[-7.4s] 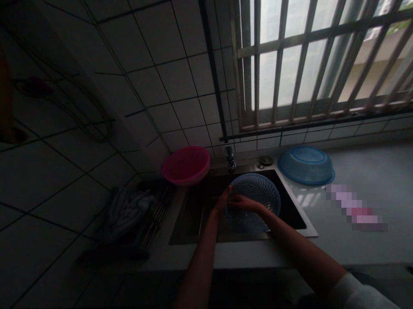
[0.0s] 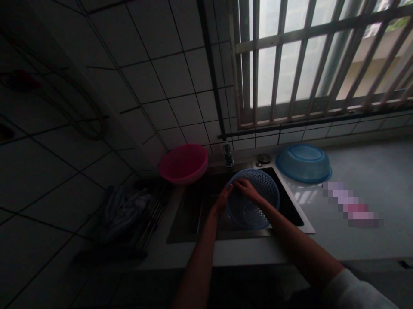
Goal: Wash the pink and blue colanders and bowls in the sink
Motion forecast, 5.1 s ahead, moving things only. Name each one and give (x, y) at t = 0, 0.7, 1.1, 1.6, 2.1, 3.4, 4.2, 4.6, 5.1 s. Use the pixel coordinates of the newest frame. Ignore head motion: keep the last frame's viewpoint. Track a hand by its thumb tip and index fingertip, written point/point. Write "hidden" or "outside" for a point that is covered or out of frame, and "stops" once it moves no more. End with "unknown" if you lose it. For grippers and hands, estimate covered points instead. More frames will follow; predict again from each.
green scouring pad: (236, 190) (239, 185) (231, 201) (237, 188) (235, 190) (232, 194) (230, 200) (229, 204) (228, 203)
right hand: (234, 184)/(234, 187) (237, 180)/(236, 184) (229, 195)/(229, 197) (235, 182)/(234, 186) (234, 183)/(234, 186) (232, 187)/(231, 190) (230, 189)/(228, 192) (227, 198)/(225, 200) (227, 195)/(227, 197)

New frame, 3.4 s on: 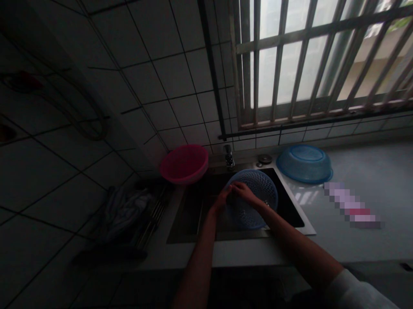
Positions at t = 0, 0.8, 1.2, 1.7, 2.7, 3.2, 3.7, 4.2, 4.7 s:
blue perforated plastic colander: (251, 199) (251, 199) (247, 195) (248, 198) (250, 199) (250, 200) (249, 200) (240, 201) (241, 206)
green scouring pad: (232, 195) (230, 201) (229, 205) (228, 203) (235, 189) (242, 184) (246, 185) (231, 183) (241, 176)
left hand: (232, 185)/(237, 185) (231, 186)/(236, 186) (231, 186)/(228, 180) (231, 186)/(234, 184) (233, 187)/(234, 181) (233, 187)/(235, 183) (232, 187)/(236, 184) (230, 190)/(228, 183) (232, 195)/(234, 185)
right hand: (232, 187)/(231, 190) (230, 189)/(228, 192) (227, 199)/(225, 200) (227, 195)/(227, 198) (234, 184)/(231, 187) (240, 184)/(238, 185) (241, 186)/(240, 188) (236, 187)/(229, 180) (243, 186)/(235, 183)

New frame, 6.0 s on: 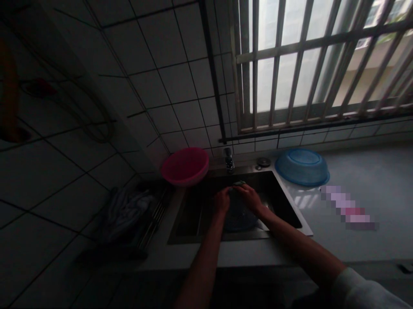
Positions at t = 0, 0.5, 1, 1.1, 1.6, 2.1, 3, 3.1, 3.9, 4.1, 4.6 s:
blue perforated plastic colander: (242, 210) (241, 210) (242, 211) (240, 211) (239, 207) (237, 206) (240, 211) (237, 204) (240, 212) (236, 203) (242, 205)
green scouring pad: (237, 185) (238, 185) (237, 187) (237, 186) (242, 184) (244, 183) (237, 185) (244, 181) (236, 188) (250, 184) (250, 183)
left hand: (228, 195)/(233, 188) (226, 194)/(231, 187) (226, 195)/(231, 188) (225, 195)/(230, 187) (222, 194)/(226, 186) (220, 193)/(223, 186) (224, 195)/(229, 188) (219, 192)/(222, 186) (225, 195)/(230, 188) (219, 191)/(221, 186) (224, 191)/(224, 183)
right hand: (242, 193)/(233, 188) (242, 191)/(235, 186) (242, 192)/(234, 188) (242, 192)/(234, 187) (244, 189)/(236, 184) (245, 188)/(239, 183) (242, 191)/(234, 187) (246, 187)/(239, 182) (241, 191)/(234, 188) (249, 186)/(243, 181) (249, 186)/(244, 182)

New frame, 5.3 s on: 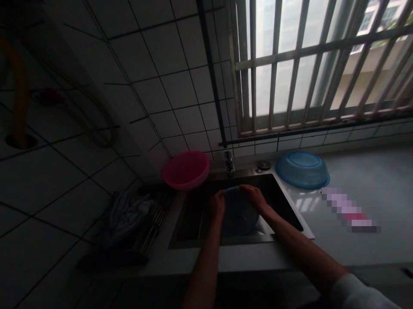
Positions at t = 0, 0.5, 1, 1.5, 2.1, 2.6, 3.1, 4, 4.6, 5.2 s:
green scouring pad: (242, 187) (249, 186) (243, 187) (239, 188) (245, 186) (261, 175) (233, 190) (234, 190) (244, 187) (251, 187)
left hand: (224, 195)/(227, 190) (221, 193)/(222, 188) (229, 193)/(229, 189) (230, 193)/(232, 190) (225, 191)/(226, 189) (232, 196)/(234, 193) (225, 194)/(226, 191) (230, 194)/(231, 191) (225, 192)/(226, 190) (222, 191)/(222, 189)
right hand: (244, 192)/(237, 187) (249, 188)/(245, 184) (243, 191)/(238, 188) (243, 192)/(236, 188) (244, 189)/(238, 186) (261, 175)/(260, 176) (239, 193)/(238, 193) (242, 193)/(236, 190) (244, 191)/(239, 188) (249, 189)/(244, 185)

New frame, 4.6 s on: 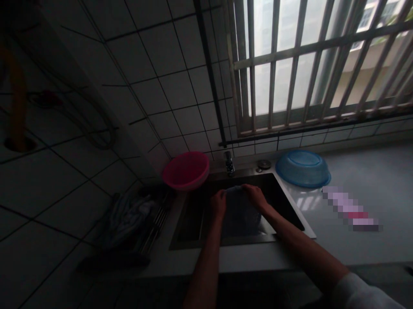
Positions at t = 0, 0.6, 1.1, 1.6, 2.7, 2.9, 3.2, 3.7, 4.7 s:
green scouring pad: (244, 187) (251, 186) (247, 187) (244, 185) (234, 191) (250, 184) (234, 190) (234, 190) (239, 185)

